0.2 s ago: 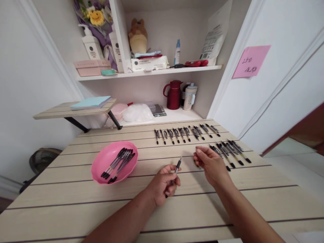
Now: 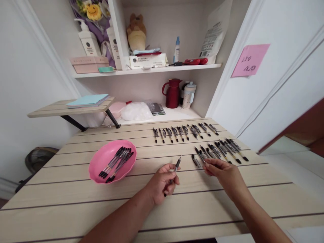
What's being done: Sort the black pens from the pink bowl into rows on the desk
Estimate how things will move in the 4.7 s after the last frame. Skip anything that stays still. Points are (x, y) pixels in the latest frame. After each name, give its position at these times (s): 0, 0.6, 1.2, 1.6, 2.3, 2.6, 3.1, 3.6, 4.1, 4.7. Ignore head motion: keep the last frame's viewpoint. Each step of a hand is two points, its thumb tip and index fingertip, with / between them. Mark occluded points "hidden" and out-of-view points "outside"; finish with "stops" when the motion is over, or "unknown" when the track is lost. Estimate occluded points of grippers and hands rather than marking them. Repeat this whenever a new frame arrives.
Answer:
black pen: (173, 175) (173, 176) (171, 167) (188, 162) (196, 164) (196, 164) (196, 162) stops
left hand: (177, 174)/(178, 170) (177, 175)/(178, 170) (174, 168)/(172, 166) (171, 166)/(172, 159) (173, 169)/(176, 162) (174, 169)/(176, 163) (174, 169)/(176, 163) (167, 165)/(168, 159) (119, 160)/(117, 161) (131, 156)/(128, 157)
right hand: (205, 164)/(205, 162) (202, 169)/(203, 172) (176, 190)/(177, 192) (197, 177)/(198, 183) (205, 177)/(208, 184) (205, 176)/(207, 182) (201, 172)/(204, 179) (198, 182)/(202, 189) (192, 188)/(194, 194) (184, 181)/(189, 191)

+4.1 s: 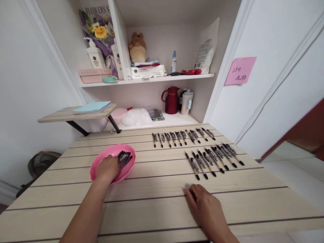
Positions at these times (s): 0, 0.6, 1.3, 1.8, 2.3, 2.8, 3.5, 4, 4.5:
black pen: hidden (128, 154) (164, 175) (163, 182) stops
clear and black pen cap: hidden (133, 147) (169, 165) (188, 150) (186, 163) (185, 164) hidden hidden hidden
left hand: (119, 164)/(117, 165) (130, 159)/(127, 160) (169, 174)/(169, 176) (168, 174)/(171, 173) (167, 173)/(170, 172) (167, 173)/(170, 172) (169, 175)/(169, 174) (168, 171)/(170, 174) (168, 171)/(170, 174)
right hand: (188, 191)/(191, 198) (180, 184)/(185, 194) (169, 160)/(170, 167) (184, 149)/(183, 147) (186, 166)/(188, 168) (185, 165)/(188, 168) (168, 162)/(173, 169) (168, 161)/(170, 168) (168, 160)/(169, 167)

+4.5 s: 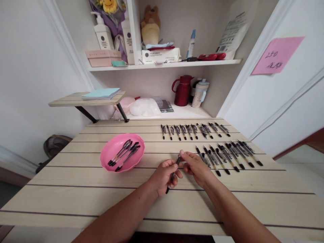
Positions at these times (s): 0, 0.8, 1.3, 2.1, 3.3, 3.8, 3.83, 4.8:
black pen: (174, 174) (174, 175) (174, 174) (174, 174) (193, 161) stops
left hand: (179, 164)/(181, 167) (179, 165)/(181, 167) (178, 165)/(181, 166) (180, 166)/(182, 167) (193, 156)/(190, 153) (193, 156)/(192, 153) (193, 156)/(192, 153) (137, 147)/(133, 150)
right hand: (181, 153)/(180, 159) (180, 153)/(179, 157) (192, 147)/(191, 148) (201, 170)/(206, 175) (197, 176)/(198, 180) (200, 175)/(202, 180) stops

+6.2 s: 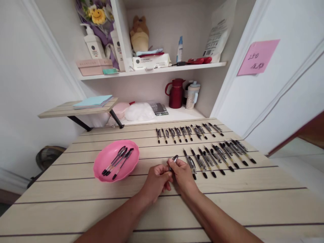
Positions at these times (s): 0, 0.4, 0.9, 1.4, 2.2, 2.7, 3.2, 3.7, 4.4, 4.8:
black pen: (166, 172) (165, 178) (163, 177) (163, 177) (166, 184) (166, 182) (166, 182) (166, 181) (166, 182) (168, 177)
clear and black pen cap: (173, 160) (193, 149) (182, 161) (183, 164) stops
left hand: (173, 176)/(173, 177) (172, 173)/(173, 169) (169, 170)/(170, 167) (171, 171)/(171, 171) (174, 174)/(172, 175) (173, 173)/(172, 175) (173, 173)/(173, 175) (173, 172)/(174, 173) (174, 174)/(175, 174) (174, 170)/(174, 171)
right hand: (171, 159)/(171, 167) (188, 148)/(186, 148) (182, 166)/(183, 165) (188, 162)/(189, 167) (174, 158)/(174, 166) (174, 157)/(174, 163) (173, 158)/(174, 163) (190, 163)/(190, 163) (189, 173)/(188, 176) (195, 182)/(195, 184)

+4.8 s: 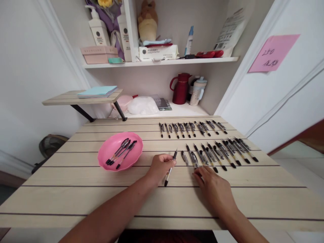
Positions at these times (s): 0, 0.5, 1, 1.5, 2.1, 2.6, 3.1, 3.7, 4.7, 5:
black pen: (171, 168) (181, 159) (184, 160) (184, 161) (185, 160) (185, 160) (186, 160) (185, 163) stops
left hand: (177, 163)/(177, 163) (183, 154)/(180, 149) (182, 154)/(181, 150) (182, 155)/(181, 149) (182, 156)/(182, 149) (183, 157)/(183, 149) (183, 156)/(182, 149) (132, 150)/(131, 153) (184, 167)/(180, 167) (183, 169)/(186, 165)
right hand: (197, 174)/(197, 176) (199, 182)/(198, 185) (199, 181)/(198, 184) (194, 168)/(194, 170) (191, 165)/(193, 170) (191, 165)/(193, 169) (199, 173)/(201, 178) (197, 182)/(196, 186) (184, 148)/(178, 152) (189, 145)/(183, 147)

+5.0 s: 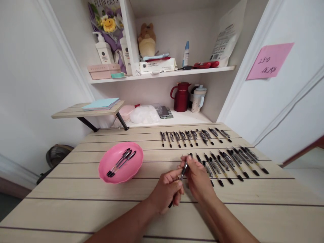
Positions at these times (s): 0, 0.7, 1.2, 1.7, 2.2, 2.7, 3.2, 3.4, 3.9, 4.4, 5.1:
black pen: (179, 182) (162, 171) (163, 172) (171, 179) (171, 180) (171, 180) (170, 179) (170, 179) (170, 179) (168, 176) (175, 172)
clear and black pen cap: (186, 165) (184, 161) (178, 165) hidden hidden hidden hidden hidden hidden (180, 169) (180, 169)
left hand: (184, 183)/(188, 178) (166, 167)/(166, 159) (166, 167)/(168, 160) (178, 177)/(175, 170) (176, 174)/(177, 172) (176, 174)/(177, 173) (174, 173)/(176, 172) (174, 173)/(176, 171) (174, 173)/(177, 171) (171, 171)/(170, 169) (175, 167)/(174, 164)
right hand: (190, 156)/(184, 158) (182, 163)/(182, 160) (178, 164)/(181, 167) (176, 156)/(178, 164) (177, 155)/(177, 162) (176, 156)/(176, 161) (174, 156)/(176, 162) (175, 157)/(176, 160) (175, 155)/(176, 158) (187, 161)/(188, 160) (189, 181)/(188, 183)

